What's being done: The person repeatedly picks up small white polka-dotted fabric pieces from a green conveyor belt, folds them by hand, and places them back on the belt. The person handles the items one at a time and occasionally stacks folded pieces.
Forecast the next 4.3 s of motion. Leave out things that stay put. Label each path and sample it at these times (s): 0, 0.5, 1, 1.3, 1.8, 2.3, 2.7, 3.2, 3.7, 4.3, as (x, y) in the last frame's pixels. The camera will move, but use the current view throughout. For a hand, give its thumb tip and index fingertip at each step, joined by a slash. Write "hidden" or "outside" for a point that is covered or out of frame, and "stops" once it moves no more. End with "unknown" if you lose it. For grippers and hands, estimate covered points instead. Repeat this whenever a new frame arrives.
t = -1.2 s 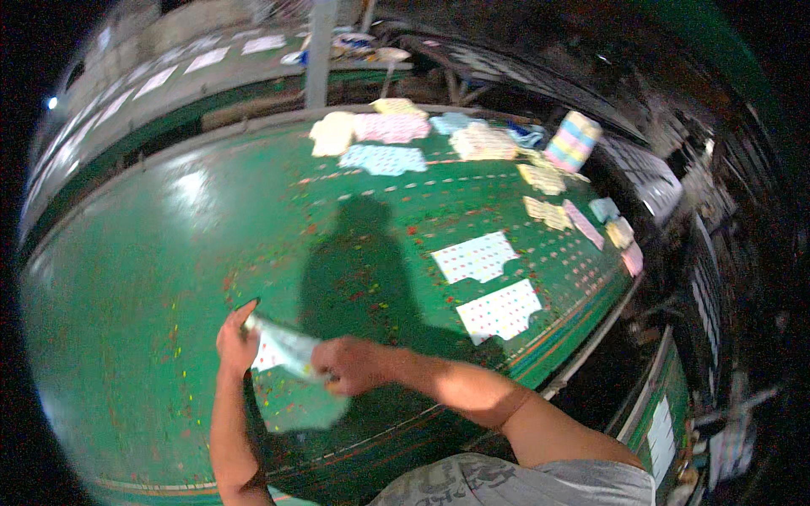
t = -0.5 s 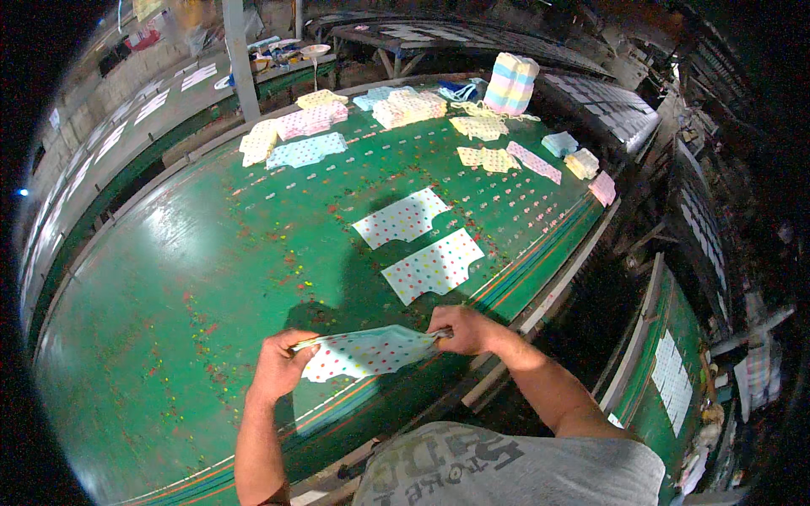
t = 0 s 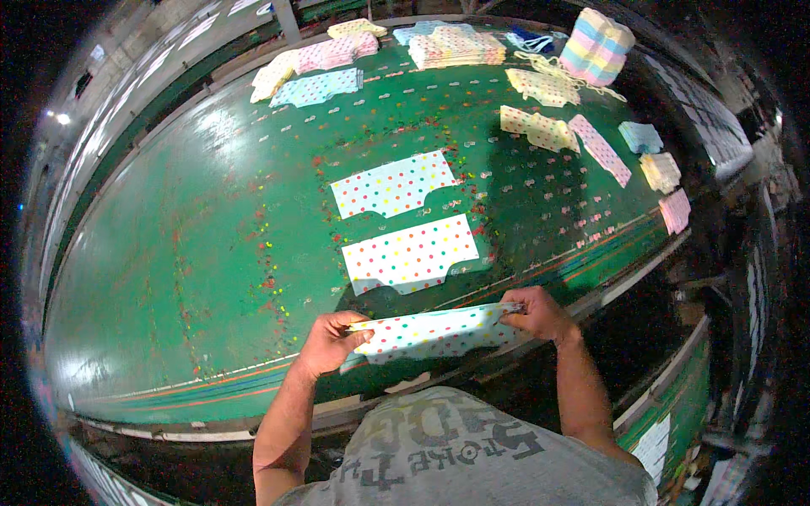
stack of white polka-dot fabric pieces: (433, 334) (431, 312) stops
white polka-dot fabric piece: (410, 254) (410, 254) (411, 256) (417, 275) (417, 269) (414, 182) (466, 202) (553, 248) (557, 225) (557, 225)
left hand: (370, 334)/(372, 328) (350, 313)/(348, 302) (352, 274)/(355, 253) (358, 282)/(363, 267) (351, 284)/(350, 275) (354, 203)/(357, 199) (413, 205)/(414, 206) (492, 296)/(494, 289) (360, 266)/(356, 248) (357, 267)/(360, 254)
right hand: (502, 322)/(502, 315) (487, 258)/(485, 251) (458, 244)/(461, 241) (477, 289)/(482, 281) (483, 266)/(484, 256) (485, 167)/(484, 166) (538, 194)/(535, 196) (602, 224)/(604, 224) (461, 227)/(460, 223) (467, 253)/(466, 245)

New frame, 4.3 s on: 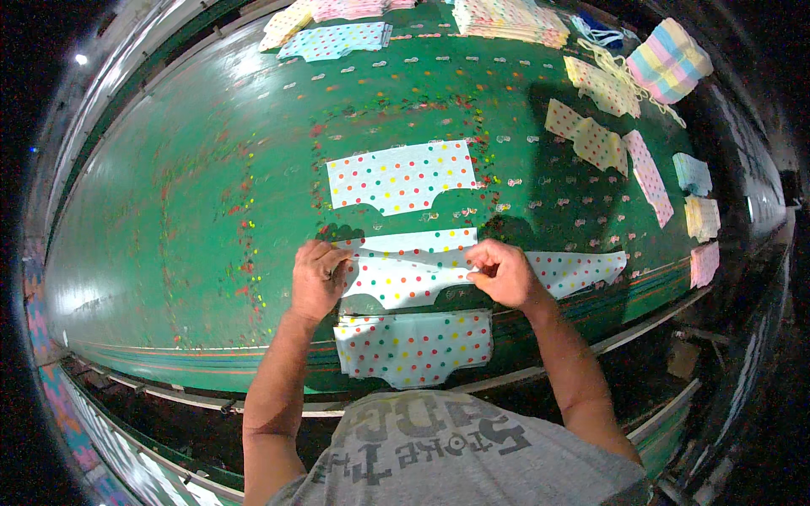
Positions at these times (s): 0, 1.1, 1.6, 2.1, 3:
white polka-dot fabric piece: (408, 277) (398, 278) (400, 148) (400, 164) (410, 392)
white polka-dot fabric piece: (418, 242) (402, 290) (402, 155) (402, 175) (414, 374)
white polka-dot fabric piece: (401, 176) (401, 176) (401, 176) (401, 178) (411, 391)
left hand: (343, 265)/(348, 254) (345, 258)/(345, 246) (340, 176)/(339, 166) (343, 169)/(336, 162) (351, 353)/(349, 350)
right hand: (470, 274)/(471, 264) (466, 292)/(472, 285) (463, 149)/(461, 145) (460, 157)/(460, 155) (501, 350)/(503, 346)

